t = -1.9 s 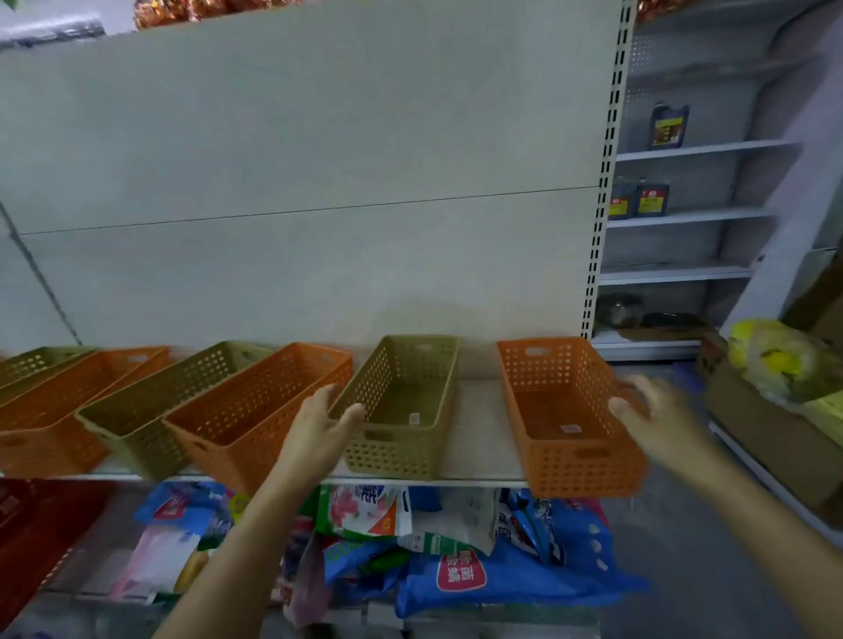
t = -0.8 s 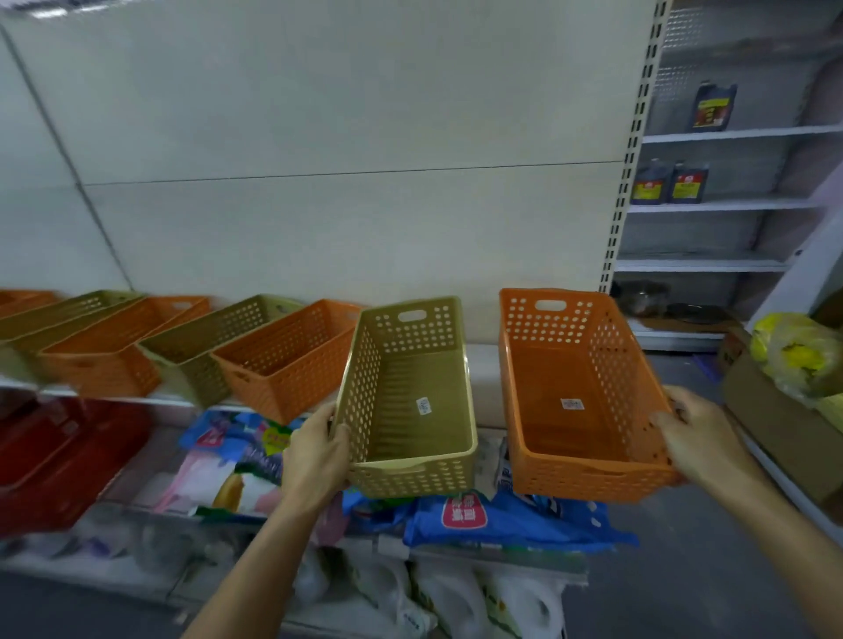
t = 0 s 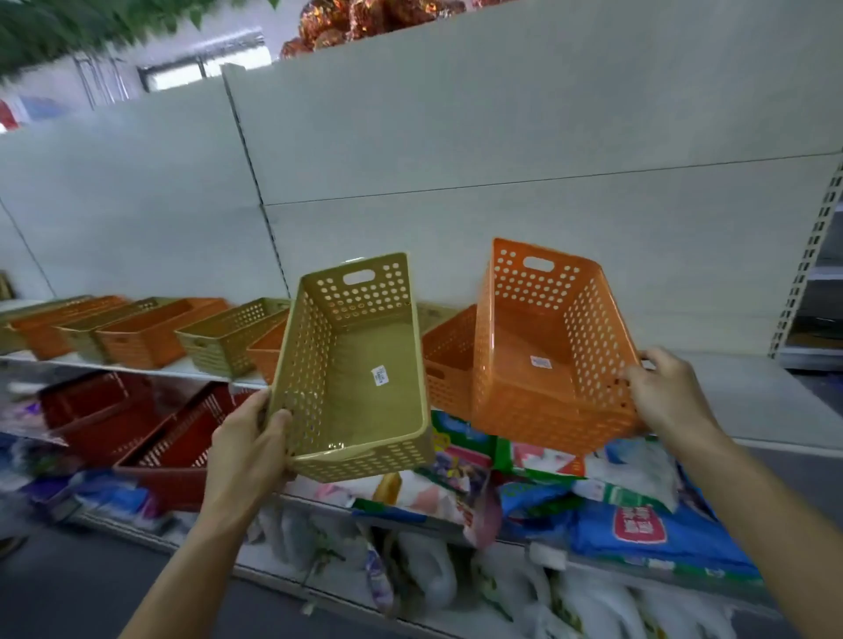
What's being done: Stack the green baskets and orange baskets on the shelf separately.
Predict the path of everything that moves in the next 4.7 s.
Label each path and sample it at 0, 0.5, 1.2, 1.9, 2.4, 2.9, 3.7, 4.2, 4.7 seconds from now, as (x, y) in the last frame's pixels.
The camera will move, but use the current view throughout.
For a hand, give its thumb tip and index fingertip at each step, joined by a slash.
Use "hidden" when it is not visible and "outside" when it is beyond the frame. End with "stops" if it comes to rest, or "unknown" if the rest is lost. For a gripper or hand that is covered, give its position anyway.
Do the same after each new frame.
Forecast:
orange perforated basket: (551, 345) (460, 286) (485, 329) (450, 325) stops
green perforated basket: (356, 366) (286, 322) (362, 280) (396, 298) (403, 329) (411, 334) stops
green perforated basket: (230, 336) (230, 336) (230, 336) (230, 336) (230, 336) (230, 336) (230, 336) (223, 332) (209, 308)
orange perforated basket: (158, 331) (158, 331) (158, 331) (158, 331) (158, 331) (158, 331) (135, 320) (145, 333) (126, 300)
left hand: (285, 406)/(296, 388) (217, 349)/(226, 330) (303, 289)/(311, 281) (325, 297)/(339, 294) (342, 309)/(351, 309) (244, 342)/(260, 338) (141, 336)/(150, 334) (108, 341)/(116, 340) (94, 325)/(102, 317)
right hand: (619, 365)/(608, 360) (493, 316)/(491, 313) (509, 326)/(528, 312) (359, 327)/(346, 312) (359, 342)/(352, 331) (254, 342)/(258, 336) (231, 334)/(253, 333) (229, 335)/(235, 331) (207, 334)/(214, 319)

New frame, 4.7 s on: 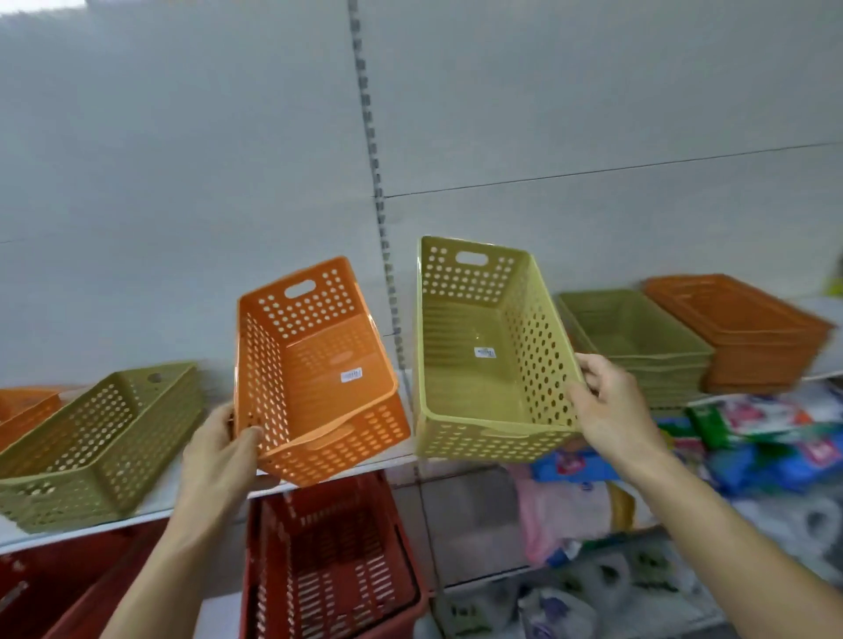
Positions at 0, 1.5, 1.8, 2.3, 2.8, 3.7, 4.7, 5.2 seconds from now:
orange perforated basket: (516, 373) (516, 373) (516, 373) (516, 373) (516, 373) (314, 389) (217, 419) (341, 426)
green perforated basket: (491, 349) (723, 298) (642, 315) (629, 321) stops
orange perforated basket: (316, 372) (753, 230) (763, 257) (757, 301) (736, 298) stops
green perforated basket: (99, 448) (99, 448) (99, 448) (99, 448) (99, 448) (99, 448) (108, 439) (227, 408)
left hand: (257, 438)/(274, 417) (791, 267)/(758, 250) (716, 342)/(693, 349) (712, 350)/(688, 328) (589, 427)/(557, 396) (132, 490)/(119, 471) (9, 469)/(33, 452) (122, 452)/(147, 430)
right hand: (572, 383)/(555, 359) outside/(842, 261) (842, 272)/(823, 275) (805, 299)/(796, 279) (659, 375)/(634, 361) (360, 388)/(349, 401) (264, 421)/(254, 425) (401, 462)/(386, 463)

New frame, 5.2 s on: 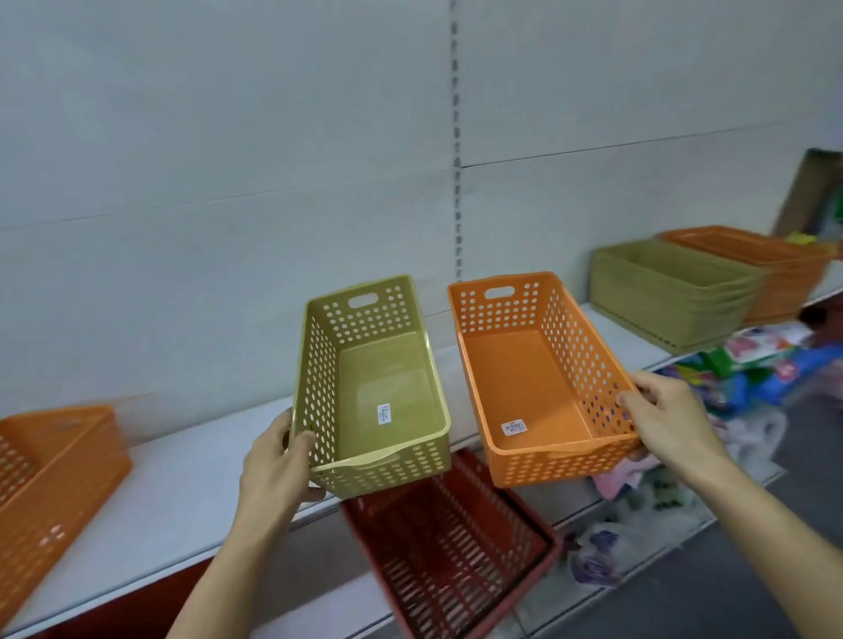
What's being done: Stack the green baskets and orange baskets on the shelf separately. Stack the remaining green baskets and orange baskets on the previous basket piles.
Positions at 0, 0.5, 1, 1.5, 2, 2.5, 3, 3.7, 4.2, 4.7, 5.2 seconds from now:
orange perforated basket: (540, 377) (816, 339) outside (762, 197) (728, 233) (733, 236) (736, 236) (728, 242) stops
green perforated basket: (371, 386) (601, 303) (681, 203) (653, 208) (660, 234) (667, 266) stops
left hand: (306, 441)/(320, 415) (615, 348)/(631, 338) (711, 236)/(728, 225) (693, 225)/(694, 220) (712, 240)/(723, 233) (777, 257)/(729, 253) (791, 297)/(745, 281) (804, 326)/(762, 316) (654, 585)/(616, 568) outside outside
right hand: (622, 396)/(609, 399) outside outside outside (829, 220)/(822, 229) (821, 247)/(799, 235) (824, 239)/(804, 243) (815, 321)/(782, 313) (663, 527)/(632, 519) outside outside

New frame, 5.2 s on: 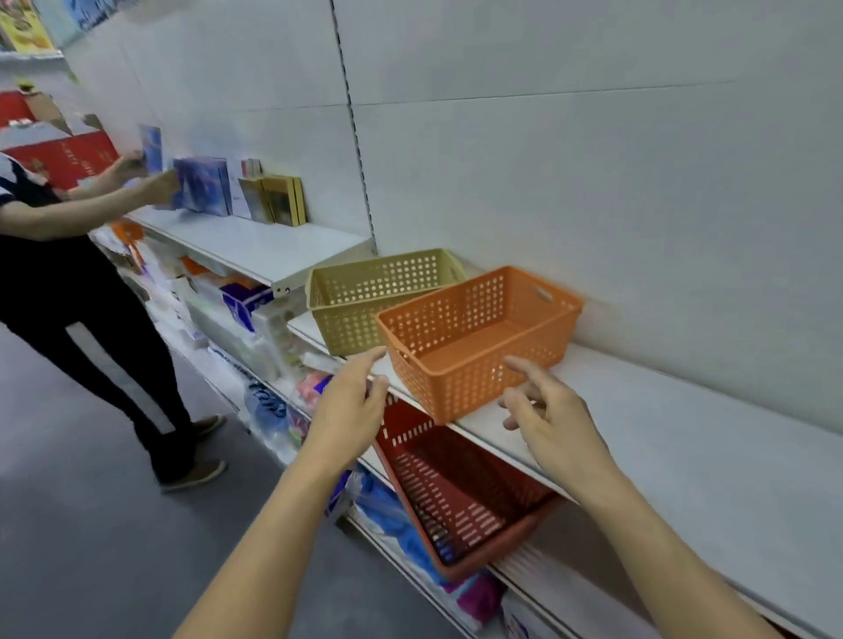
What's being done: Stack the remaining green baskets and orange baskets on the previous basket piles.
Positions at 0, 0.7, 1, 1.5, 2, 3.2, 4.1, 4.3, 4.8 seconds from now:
orange perforated basket: (481, 339) (497, 360) (532, 366) outside hidden hidden hidden hidden hidden
green perforated basket: (375, 296) (385, 324) (405, 317) (603, 446) hidden hidden hidden hidden hidden
left hand: (386, 375)/(386, 347) (362, 301)/(356, 292) (368, 302)/(385, 285) (542, 411)/(562, 381) unknown
right hand: (504, 391)/(494, 356) (526, 355)/(541, 348) (566, 370)/(576, 360) outside unknown

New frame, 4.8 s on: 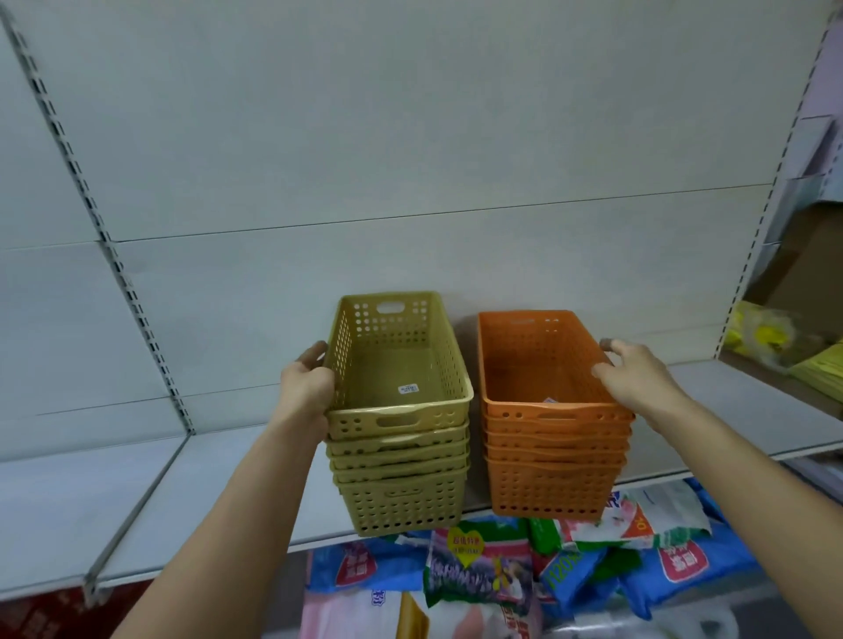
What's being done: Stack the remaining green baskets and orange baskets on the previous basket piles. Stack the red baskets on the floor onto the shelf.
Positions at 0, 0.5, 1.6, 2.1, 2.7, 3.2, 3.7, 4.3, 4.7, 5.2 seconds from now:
green perforated basket (stack base): (403, 505) (404, 503) (382, 430) (565, 342) (566, 393) (573, 394) hidden hidden hidden hidden
orange perforated basket: (547, 369) (566, 394) (566, 394) (566, 394) (566, 394) (566, 394) (566, 394) hidden hidden hidden
green perforated basket: (395, 366) (394, 380) (365, 295) (580, 185) (570, 297) (575, 300) hidden hidden hidden hidden
left hand: (328, 387)/(319, 351) (345, 414)/(349, 390) (288, 349)/(289, 311) (488, 260)/(462, 214) (555, 392)/(512, 298) (530, 426)/(483, 360) outside outside outside outside
right hand: (600, 365)/(601, 345) (451, 429)/(460, 380) (450, 342)/(449, 298) (668, 263)/(685, 200) (592, 377)/(635, 294) (580, 425)/(588, 362) outside outside outside outside

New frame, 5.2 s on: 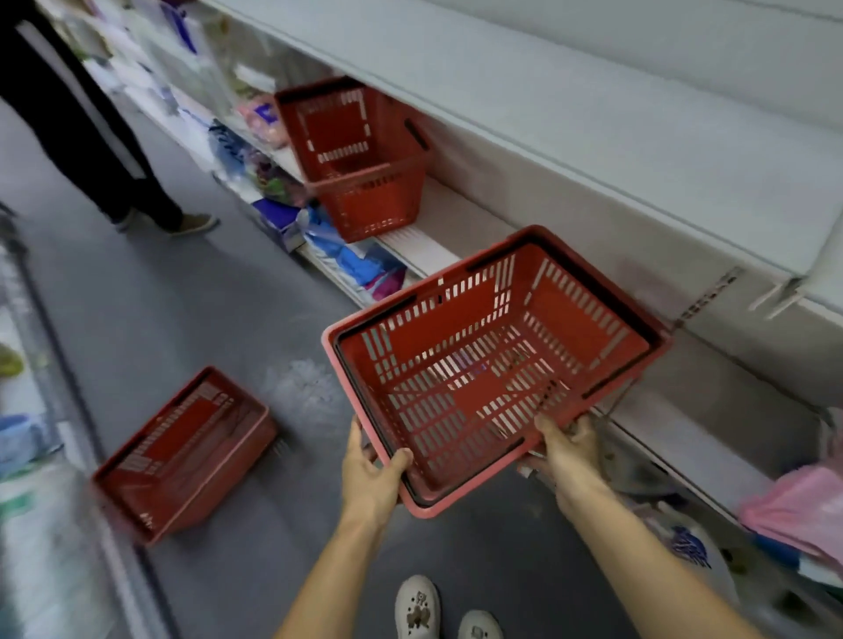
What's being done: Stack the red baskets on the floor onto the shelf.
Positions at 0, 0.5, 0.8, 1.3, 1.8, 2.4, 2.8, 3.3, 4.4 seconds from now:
red shopping basket: (490, 366) (311, 374) (191, 390) (164, 407) (202, 428) (192, 436) stops
red shopping basket: (356, 154) (356, 154) (356, 154) (356, 154) (356, 154) (356, 154) (356, 154) (357, 145) (163, 347)
left hand: (407, 456)/(376, 409) (199, 512)/(149, 481) (50, 513)/(4, 498) (30, 495)/(12, 480) (88, 507)/(70, 495) (109, 430)/(107, 424) (127, 319)/(135, 311) (304, 155)/(302, 162) (92, 392)/(90, 392)
right hand: (535, 421)/(547, 410) (320, 405)/(379, 359) (180, 406)/(231, 359) (132, 425)/(183, 394) (184, 456)/(209, 433) (136, 415)/(138, 401) (176, 317)/(177, 302) (332, 204)/(331, 196) (200, 325)/(210, 309)

